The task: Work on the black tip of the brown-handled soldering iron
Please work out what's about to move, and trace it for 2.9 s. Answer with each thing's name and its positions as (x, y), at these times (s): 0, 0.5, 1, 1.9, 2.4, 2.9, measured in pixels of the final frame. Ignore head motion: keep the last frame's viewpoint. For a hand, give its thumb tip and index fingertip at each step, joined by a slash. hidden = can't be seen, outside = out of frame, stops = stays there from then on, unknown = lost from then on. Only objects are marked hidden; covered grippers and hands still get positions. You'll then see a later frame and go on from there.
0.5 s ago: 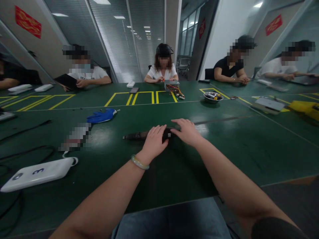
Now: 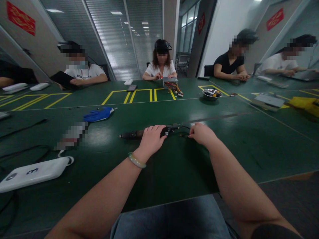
left hand: (166, 135)/(166, 127) (161, 139)/(162, 131) (167, 138)/(170, 134) stops
right hand: (190, 136)/(191, 135) (180, 127)/(180, 127) (176, 136)/(176, 136) (173, 137)/(174, 137) stops

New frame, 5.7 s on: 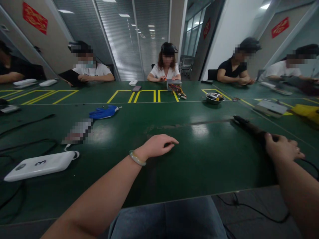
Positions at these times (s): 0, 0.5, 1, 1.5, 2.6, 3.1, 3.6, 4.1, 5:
brown-handled corded soldering iron: (254, 131) (256, 130) (208, 123) (137, 143) (141, 140) stops
left hand: (173, 146)/(179, 143) (174, 146)/(177, 145) (178, 142)/(184, 134) (165, 129)/(168, 119) (168, 140)/(168, 133) (170, 141)/(170, 139) stops
right hand: (269, 134)/(276, 137) (270, 134)/(276, 136) (219, 123)/(219, 124) (159, 142)/(155, 132) (186, 132)/(185, 132) (181, 140)/(180, 140) (175, 141)/(176, 140) (175, 141)/(175, 140) (172, 138)/(170, 137)

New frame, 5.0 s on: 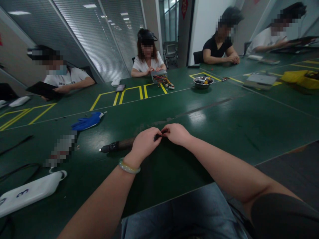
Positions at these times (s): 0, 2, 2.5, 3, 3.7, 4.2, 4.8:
brown-handled corded soldering iron: (131, 143) hidden (209, 104) (141, 128) (142, 132) (135, 137) (134, 137)
left hand: (160, 138)/(161, 136) (169, 148)/(172, 146) (171, 146)/(175, 145) (157, 128)/(159, 120) (161, 134)/(157, 124) (160, 138)/(156, 127) (162, 134)/(164, 130)

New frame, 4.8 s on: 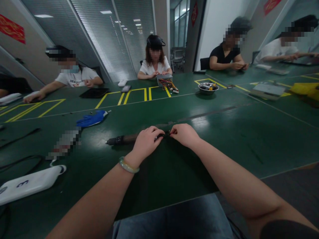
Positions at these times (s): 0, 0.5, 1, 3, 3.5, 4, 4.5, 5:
brown-handled corded soldering iron: (135, 138) (134, 138) (134, 138) hidden hidden (226, 112) (138, 128) (135, 134)
left hand: (162, 137)/(164, 134) (162, 137)/(164, 134) (162, 138)/(164, 134) (166, 146)/(172, 146) (166, 147)/(172, 146) (169, 146)/(175, 146) (155, 131)/(159, 122) (158, 136)/(159, 127)

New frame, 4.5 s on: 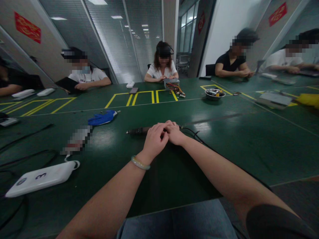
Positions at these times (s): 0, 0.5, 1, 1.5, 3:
brown-handled corded soldering iron: (150, 130) (146, 135) (146, 138) (141, 142) (140, 142)
left hand: (166, 133)/(171, 125) (168, 138)/(169, 130) (169, 141)/(169, 132) (167, 140)/(168, 135) (168, 138)/(170, 137)
right hand: (162, 132)/(159, 125) (183, 146)/(185, 141) (188, 138)/(188, 139) (179, 142)/(177, 141) (173, 137)/(170, 130)

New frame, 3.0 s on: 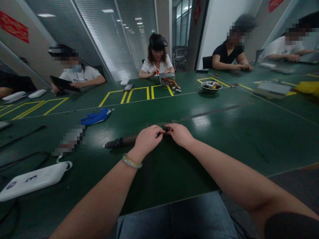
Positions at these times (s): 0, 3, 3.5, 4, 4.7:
brown-handled corded soldering iron: (134, 139) (283, 118) hidden hidden (134, 138)
left hand: (162, 134)/(165, 133) (162, 141)/(170, 143) (158, 136)/(166, 137) (158, 136)/(166, 137) (156, 128)/(155, 118)
right hand: (168, 132)/(165, 126) (291, 127)/outside unknown

